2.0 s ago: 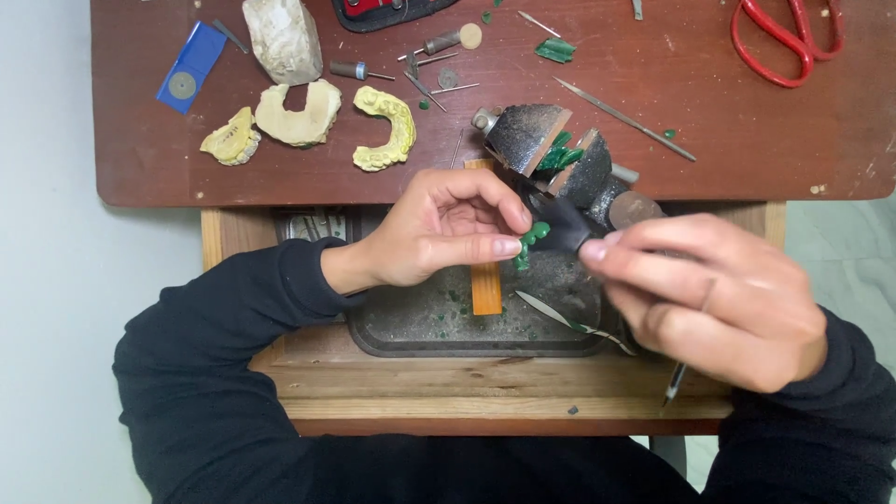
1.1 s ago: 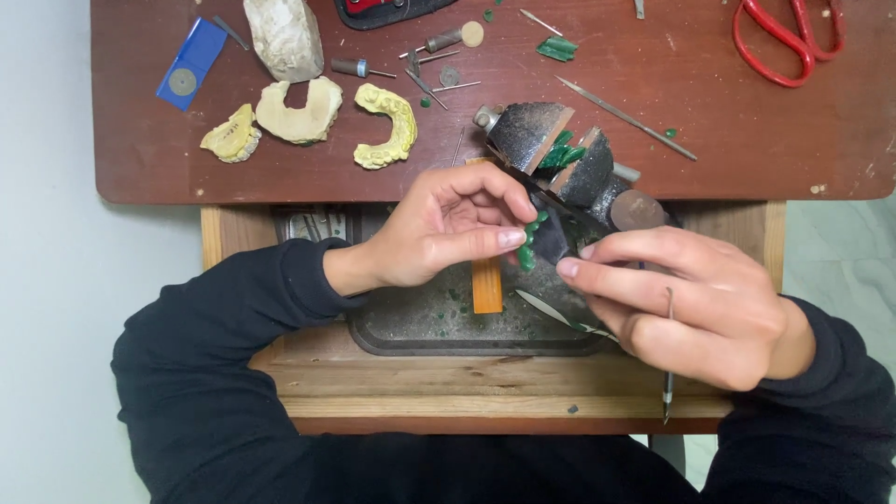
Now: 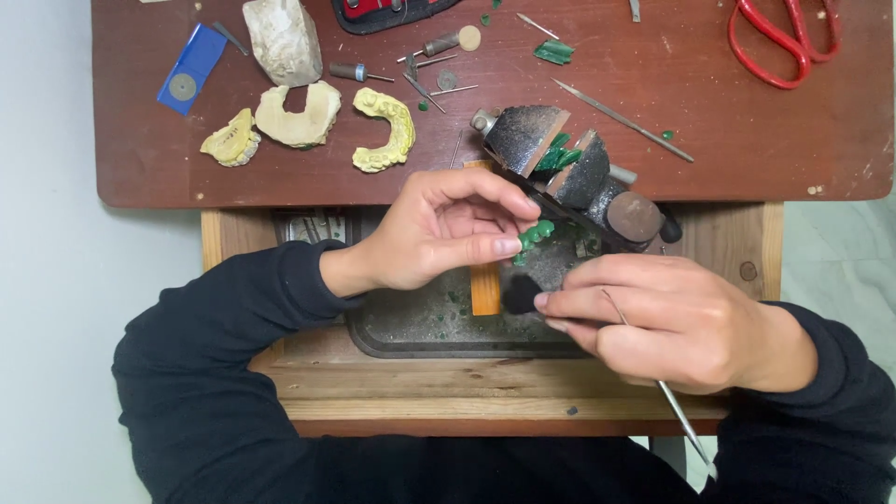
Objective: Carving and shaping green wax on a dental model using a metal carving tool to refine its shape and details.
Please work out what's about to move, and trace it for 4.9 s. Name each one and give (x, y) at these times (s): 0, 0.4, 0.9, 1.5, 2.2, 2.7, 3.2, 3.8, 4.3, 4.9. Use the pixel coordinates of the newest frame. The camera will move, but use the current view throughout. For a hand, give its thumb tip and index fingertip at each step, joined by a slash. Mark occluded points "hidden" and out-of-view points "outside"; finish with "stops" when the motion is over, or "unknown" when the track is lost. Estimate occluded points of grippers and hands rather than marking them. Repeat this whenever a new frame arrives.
green wax teeth piece: (531, 238) (517, 233) (529, 232) (530, 233) (532, 233) (522, 248) (524, 244) (552, 278) stops
small black brush: (532, 297) (600, 251) (569, 241) (546, 262) (557, 251) (682, 145) (655, 66) (648, 70) stops
metal wax carving tool: (661, 382) (708, 363) (661, 360) (657, 367) (640, 365) (777, 276) (714, 126) (701, 311) (689, 306) (688, 308)
left hand: (513, 249)/(529, 212) (501, 229)/(521, 187) (515, 239)/(530, 217) (517, 239)/(536, 218) (519, 260)/(531, 214) (504, 265)/(532, 206) (498, 257)/(493, 235) (513, 283)/(520, 279) (511, 293)/(513, 289) (529, 289)/(527, 273)
right hand: (571, 322)/(612, 328) (608, 285)/(696, 339) (575, 279)/(613, 299) (581, 307)/(641, 328) (561, 309)/(635, 340) (679, 174)/(759, 242) (667, 85)/(733, 99) (560, 297)/(673, 290) (558, 297)/(654, 292) (554, 298)/(657, 287)

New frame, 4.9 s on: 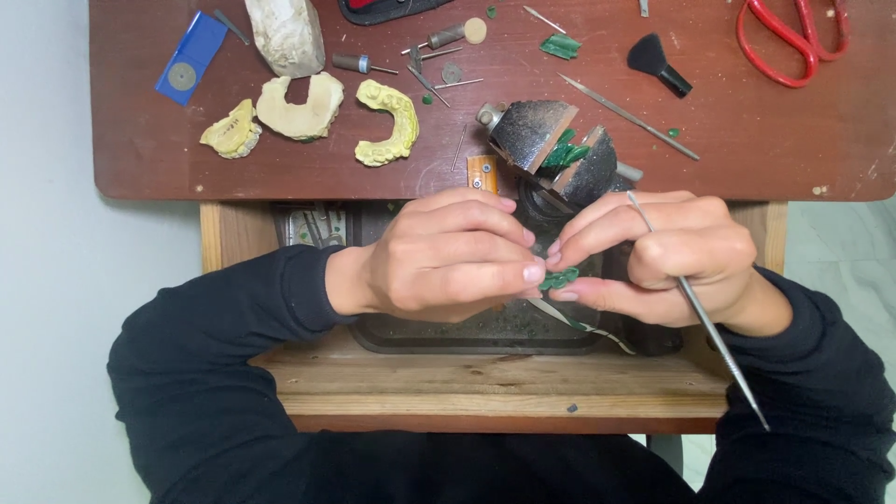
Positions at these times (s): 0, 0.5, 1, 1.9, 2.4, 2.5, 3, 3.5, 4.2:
green wax teeth piece: (559, 279) (608, 241) (616, 238) (572, 226) (565, 229) (564, 228) (562, 227) (560, 233) (548, 260)
metal wax carving tool: (697, 308) (763, 263) (762, 259) (760, 244) (746, 255) (743, 253) (741, 256) (738, 269) (737, 276)
yellow horseshoe dental model: (398, 123) (398, 123) (397, 119) (511, 220) (535, 232) (535, 233) (533, 231) (533, 235) (527, 249)
left hand: (536, 287)/(535, 270) (362, 175)/(371, 82) (359, 138)/(396, 86) (512, 254)/(491, 216) (539, 292)/(532, 201) (540, 298)/(535, 201) (546, 302)/(540, 197) (545, 283)/(539, 218) (519, 293)/(526, 237)
right hand: (561, 296)/(666, 286) (618, 262)/(713, 241) (625, 252)/(714, 235) (587, 243)/(681, 216) (577, 247)/(680, 225) (577, 246)/(676, 225) (574, 246)/(674, 230) (566, 258)/(678, 239) (571, 263)/(678, 249)

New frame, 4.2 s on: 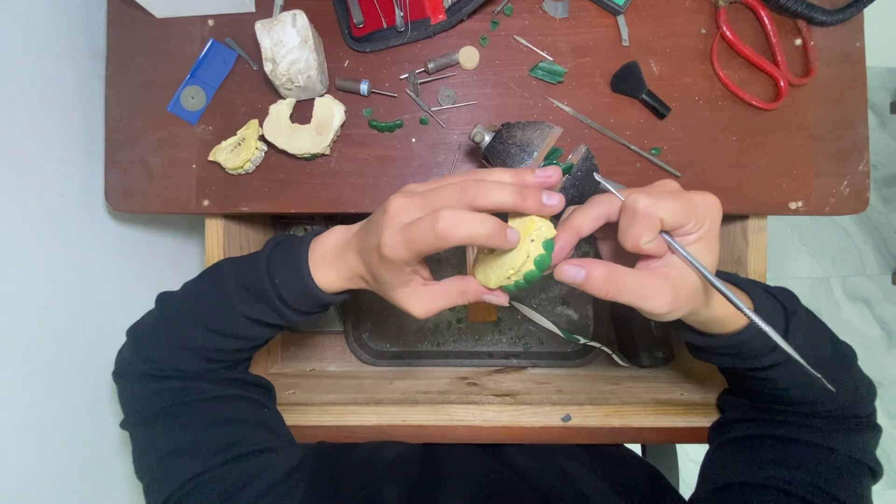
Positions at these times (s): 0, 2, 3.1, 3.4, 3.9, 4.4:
green wax teeth piece: (538, 266) (480, 166) (521, 248) (517, 247) (517, 217) (518, 233)
yellow horseshoe dental model: (517, 253) (467, 196) (489, 263) (486, 256) (490, 249) (496, 273)
left hand: (511, 297)/(516, 243) (459, 196)/(467, 134) (485, 250)/(505, 206) (483, 243)/(506, 203) (483, 240)/(495, 189) (493, 258)/(504, 223)
right hand: (560, 270)/(659, 256) outside/(491, 6) (540, 239)/(531, 223) (534, 236)/(528, 226) (513, 240)/(512, 200) (512, 255)/(513, 225)

